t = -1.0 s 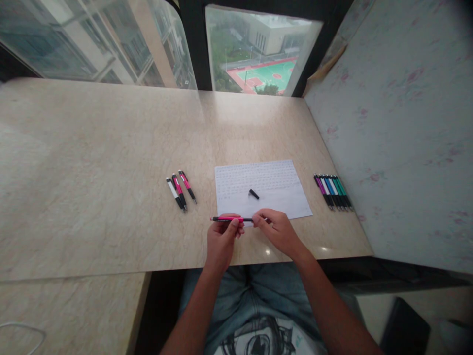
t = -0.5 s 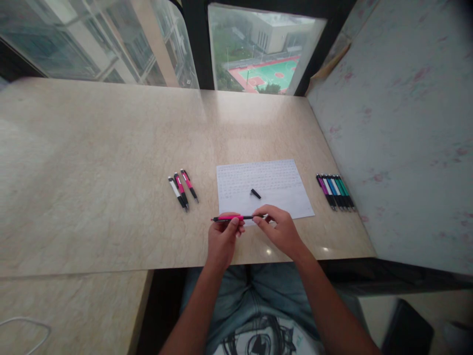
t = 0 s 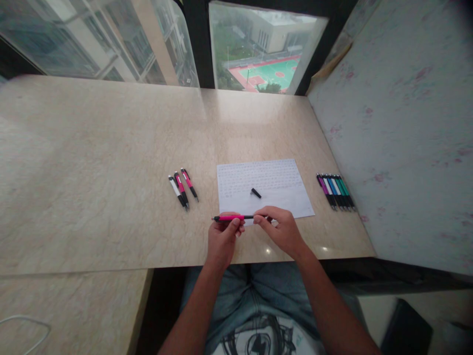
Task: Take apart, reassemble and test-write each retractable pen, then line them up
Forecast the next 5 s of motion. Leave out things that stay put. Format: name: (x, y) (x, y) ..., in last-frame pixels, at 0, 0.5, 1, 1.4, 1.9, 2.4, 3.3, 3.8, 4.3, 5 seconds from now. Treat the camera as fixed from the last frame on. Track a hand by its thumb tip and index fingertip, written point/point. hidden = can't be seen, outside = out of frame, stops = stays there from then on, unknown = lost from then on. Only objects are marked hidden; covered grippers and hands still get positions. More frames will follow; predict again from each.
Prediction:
black pen front tube: (252, 217) (251, 217) (253, 217) (253, 217) (252, 217) (254, 216) (258, 192) stops
thin ink refill: hidden hidden hidden hidden hidden (243, 217) (249, 215) (252, 223) stops
right hand: (256, 218)/(255, 223) (256, 217)/(256, 224) (258, 218)/(259, 226) (257, 219)/(255, 222) (256, 219)/(254, 218) (263, 217)/(258, 218) (268, 198)/(262, 193) (255, 222)/(255, 227) (272, 220)/(269, 223) (267, 195)/(262, 195)

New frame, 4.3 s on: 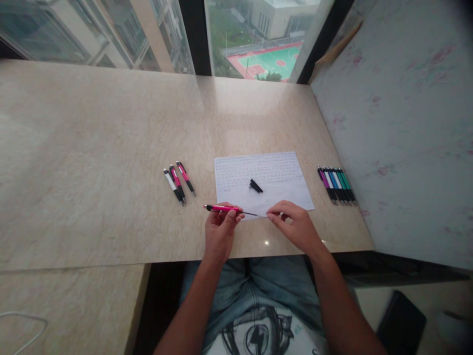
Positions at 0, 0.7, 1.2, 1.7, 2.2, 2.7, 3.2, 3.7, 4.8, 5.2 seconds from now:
pink pen barrel: (223, 209) (223, 209) (225, 210) (223, 208) (238, 206) (232, 206) (228, 210) (242, 212) (273, 188) (268, 187)
thin ink refill: (251, 214) (250, 214) (249, 216) (266, 185) (262, 189) stops
left hand: (236, 210)/(231, 207) (235, 212)/(232, 208) (237, 213)/(234, 211) (233, 211)/(231, 209) (249, 212)/(246, 210) (243, 209)/(241, 209) (239, 213)/(238, 212) (249, 216)/(246, 216) (247, 219)/(250, 217) (247, 220)/(251, 219)
right hand: (270, 215)/(268, 218) (266, 189)/(261, 189) (256, 218)/(254, 225) (272, 193)/(271, 194) (253, 207)/(244, 210) (266, 198)/(263, 196) (269, 188)/(265, 187) (251, 212)/(245, 213) (279, 197)/(278, 199) (275, 198)/(276, 197)

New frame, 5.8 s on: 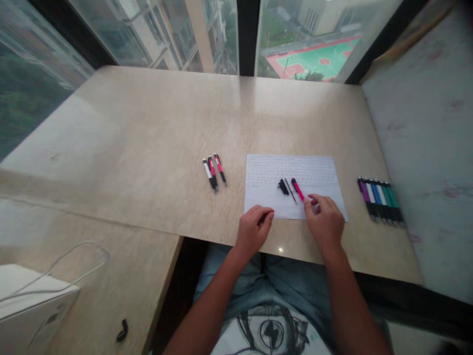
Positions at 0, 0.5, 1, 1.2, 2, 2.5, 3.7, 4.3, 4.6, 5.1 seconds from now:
pink pen barrel: (298, 189) (296, 187) (295, 188) (295, 188) (290, 191) (260, 204) (262, 204) (257, 202) (257, 201) (250, 198)
thin ink refill: (290, 190) (290, 190) (290, 190) (290, 190) (290, 190) (290, 190) (290, 190) (290, 190) (288, 188) (288, 205)
left hand: (272, 215)/(276, 216) (271, 214)/(275, 214) (275, 222)/(279, 223) (275, 220)/(279, 222) (274, 215)/(278, 212) (264, 206)/(265, 208) (263, 205)/(263, 204) (258, 202)/(259, 202) (257, 202)/(259, 201) (252, 200)/(252, 198)
right hand: (308, 201)/(308, 198) (302, 199)/(301, 199) (297, 214)/(292, 221) (292, 216)/(288, 223) (299, 202)/(295, 203) (298, 192)/(291, 189) (279, 214)/(275, 215) (295, 201)/(294, 199) (294, 198)/(294, 200) (303, 215)/(300, 217)

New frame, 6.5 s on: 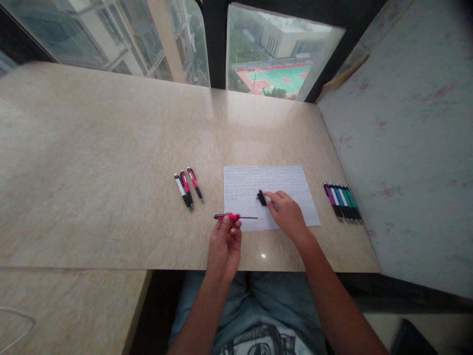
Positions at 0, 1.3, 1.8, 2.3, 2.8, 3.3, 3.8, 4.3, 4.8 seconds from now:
pink pen barrel: (228, 216) (238, 219) (232, 218) (228, 217) (229, 217) (230, 218) (239, 222) stops
black pen front tube: (262, 197) (262, 197) (262, 197) (269, 197) (276, 219) (277, 220) (262, 222) (264, 223) (262, 228)
thin ink refill: (249, 218) (260, 220) (255, 218) (253, 217) (254, 217) (255, 217) hidden hidden hidden
left hand: (229, 217)/(230, 217) (243, 222)/(241, 219) (236, 219)/(234, 216) (233, 218)/(232, 216) (234, 219)/(232, 216) (236, 220)/(233, 217) (246, 223)/(242, 220) (249, 225)/(245, 221) (248, 225)/(246, 223)
right hand: (271, 202)/(263, 195) (268, 222)/(269, 222) (271, 205)/(268, 193) (275, 203)/(273, 200) (285, 223)/(284, 221) (286, 223)/(284, 222) (271, 224)/(268, 224) (271, 226)/(271, 224) (267, 227)/(269, 233)

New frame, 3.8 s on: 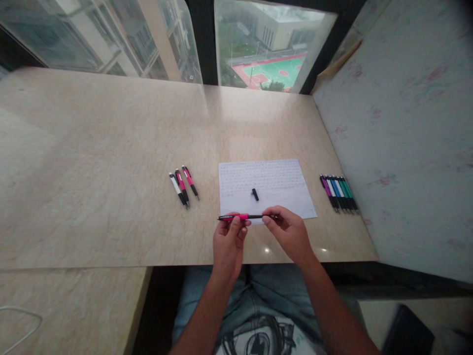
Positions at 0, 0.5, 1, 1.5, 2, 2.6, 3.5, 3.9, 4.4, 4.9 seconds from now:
pink pen barrel: (234, 217) (235, 218) (235, 218) (234, 219) (236, 221) (235, 219) (223, 215) stops
black pen front tube: (256, 216) (258, 217) (256, 222) (259, 222) (257, 223) (259, 222) (248, 214) (243, 212) stops
black rubber grip sleeve: (255, 194) (255, 194) (255, 194) (255, 194) (255, 194) (255, 194) (255, 194) (264, 193) (266, 210) (264, 209)
left hand: (240, 218)/(237, 215) (243, 220)/(239, 217) (242, 220)/(241, 218) (242, 220)/(239, 218) (243, 222)/(240, 219) (243, 221)/(241, 219) (231, 216)/(229, 214) (226, 214)/(223, 214) stops
right hand: (265, 218)/(262, 218) (265, 220)/(266, 218) (261, 221)/(264, 227) (260, 225)/(259, 228) (262, 222)/(266, 232) (262, 224)/(266, 228) (261, 198)/(264, 196) (268, 199)/(268, 199) (273, 213)/(270, 211) (271, 212)/(269, 210)

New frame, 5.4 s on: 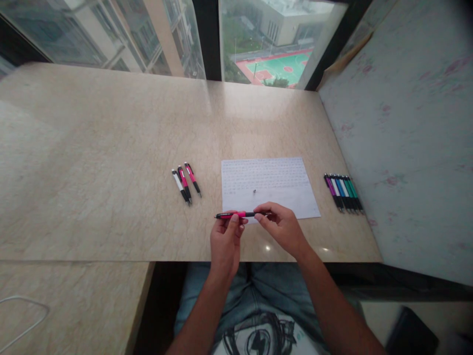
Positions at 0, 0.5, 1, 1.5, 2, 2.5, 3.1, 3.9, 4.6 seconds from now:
pink pen barrel: (231, 215) (222, 213) (224, 214) (229, 214) (230, 214) (230, 215) (229, 215) (231, 216) (290, 197)
black rubber grip sleeve: (251, 214) (244, 210) (246, 211) (251, 212) (252, 214) (252, 215) (251, 215) (253, 218) (274, 212)
small silver pen tip: (254, 192) (256, 191) (264, 209) (262, 212) (262, 213) (262, 216) (260, 215) (263, 218) (266, 221)
right hand: (257, 218)/(255, 215) (258, 194)/(253, 193) (264, 213)/(264, 211) (264, 215)/(261, 213) (263, 214)/(260, 206) (262, 216)/(261, 216) (261, 214)/(261, 220) (260, 217)/(254, 210) (269, 213)/(295, 180)

